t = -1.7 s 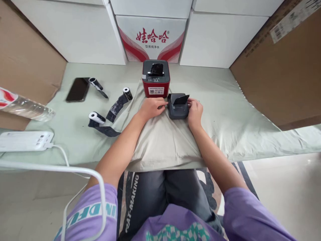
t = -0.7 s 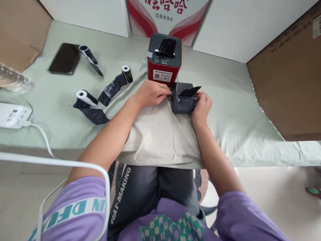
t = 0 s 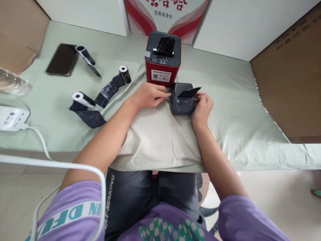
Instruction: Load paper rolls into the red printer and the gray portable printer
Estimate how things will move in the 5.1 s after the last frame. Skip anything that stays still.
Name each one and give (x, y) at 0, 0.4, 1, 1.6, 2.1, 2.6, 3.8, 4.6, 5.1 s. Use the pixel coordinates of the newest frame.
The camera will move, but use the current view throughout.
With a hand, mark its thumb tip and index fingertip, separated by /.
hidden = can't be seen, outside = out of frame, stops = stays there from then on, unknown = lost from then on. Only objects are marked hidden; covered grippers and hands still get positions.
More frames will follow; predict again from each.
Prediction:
left hand: (165, 97)/(171, 97) (168, 97)/(172, 99) (167, 93)/(171, 85) (170, 93)/(172, 85) (169, 92)/(172, 85) (168, 96)/(170, 86) (169, 98)/(171, 90) (167, 102)/(171, 95) (167, 104)/(171, 94)

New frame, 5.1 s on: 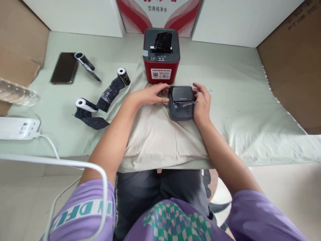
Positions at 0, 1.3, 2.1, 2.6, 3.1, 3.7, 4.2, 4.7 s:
gray portable printer: (182, 103) (175, 112) (177, 115) (175, 111) stops
white paper roll with dark tail: hidden (174, 106) (176, 102) (65, 41) (102, 77) (105, 77) stops
dark paper roll with printed tail: (123, 77) (123, 77) (123, 77) (123, 77) (123, 77) (120, 48) (175, 99) (177, 104)
left hand: (168, 102)/(171, 92) (162, 76)/(156, 91) (172, 105)/(172, 99) (78, 44)/(68, 34) (105, 73)/(98, 64) (119, 53)/(114, 50) (173, 102)/(170, 96) (173, 99)/(172, 93)
right hand: (196, 89)/(191, 85) (189, 93)/(188, 87) (190, 92)/(189, 86) (190, 91)/(188, 85) (189, 90)/(188, 85) (188, 90)/(187, 86) stops

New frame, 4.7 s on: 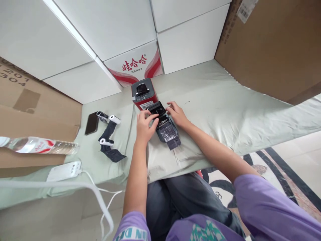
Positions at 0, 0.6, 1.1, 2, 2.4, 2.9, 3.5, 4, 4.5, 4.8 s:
gray portable printer: (165, 126) (166, 128) (166, 127) (164, 126) (173, 97) stops
red printer: (144, 94) (144, 94) (144, 94) (144, 94) (144, 94) (144, 94) (145, 95) (144, 95) (147, 96) (152, 107)
left hand: (157, 119)/(157, 115) (161, 124)/(160, 115) (160, 123)/(159, 114) (154, 119)/(160, 118) (150, 114)/(153, 113) (144, 112)/(137, 101) (138, 105)/(137, 94) (141, 107)/(139, 96) (146, 109)/(138, 95) (149, 125)/(141, 107)
right hand: (167, 108)/(165, 105) (164, 120)/(159, 115) (167, 117)/(161, 110) (159, 138)/(173, 119) (167, 109)/(183, 89) (150, 107)/(155, 85) (148, 110)/(155, 95) (149, 110)/(155, 95) (150, 106)/(156, 92) (156, 119)/(163, 106)

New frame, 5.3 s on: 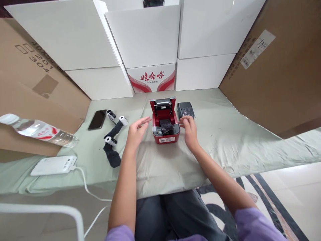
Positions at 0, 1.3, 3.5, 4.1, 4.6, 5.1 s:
white paper roll with dark tail: (123, 121) (123, 121) hidden (165, 120) (167, 123) (169, 121)
thin paper roll with black tail: (166, 125) (170, 121) (124, 113) (120, 117) stops
left hand: (149, 123)/(151, 118) (165, 125)/(167, 123) (126, 112)/(124, 107) (162, 122)/(162, 119) (162, 123)/(165, 123) (169, 128)/(166, 129)
right hand: (184, 119)/(181, 119) (178, 110)/(172, 112) stops

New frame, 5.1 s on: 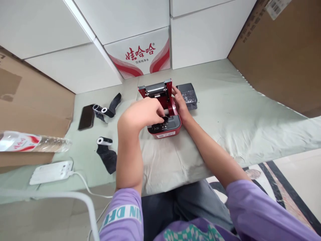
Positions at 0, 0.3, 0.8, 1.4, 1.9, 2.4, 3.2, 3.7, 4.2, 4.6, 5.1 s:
gray portable printer: (187, 96) (187, 96) (187, 96) (187, 96) (187, 96) (187, 96) (185, 98) (183, 105) (172, 121) stops
red printer: (164, 117) (164, 117) (163, 117) (162, 116) (163, 117) (144, 93) (141, 97) stops
left hand: (166, 122)/(163, 122) (167, 118)/(166, 123) (164, 103)/(161, 106) (155, 115)/(156, 103) (152, 114)/(149, 102) (129, 91)/(130, 81) (172, 114)/(174, 98) (176, 118)/(175, 101) (165, 133)/(162, 115) (167, 133)/(164, 118) (164, 130)/(164, 129)

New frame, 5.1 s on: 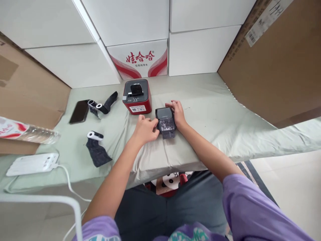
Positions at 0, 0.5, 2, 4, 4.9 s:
dark paper roll with printed tail: hidden hidden (165, 117) (109, 98) hidden
thin paper roll with black tail: (102, 108) (102, 108) (102, 108) hidden (117, 104)
left hand: (156, 130)/(155, 129) (153, 122)/(154, 122) (156, 117)/(157, 107) (113, 97)/(105, 99) (120, 103)/(118, 100)

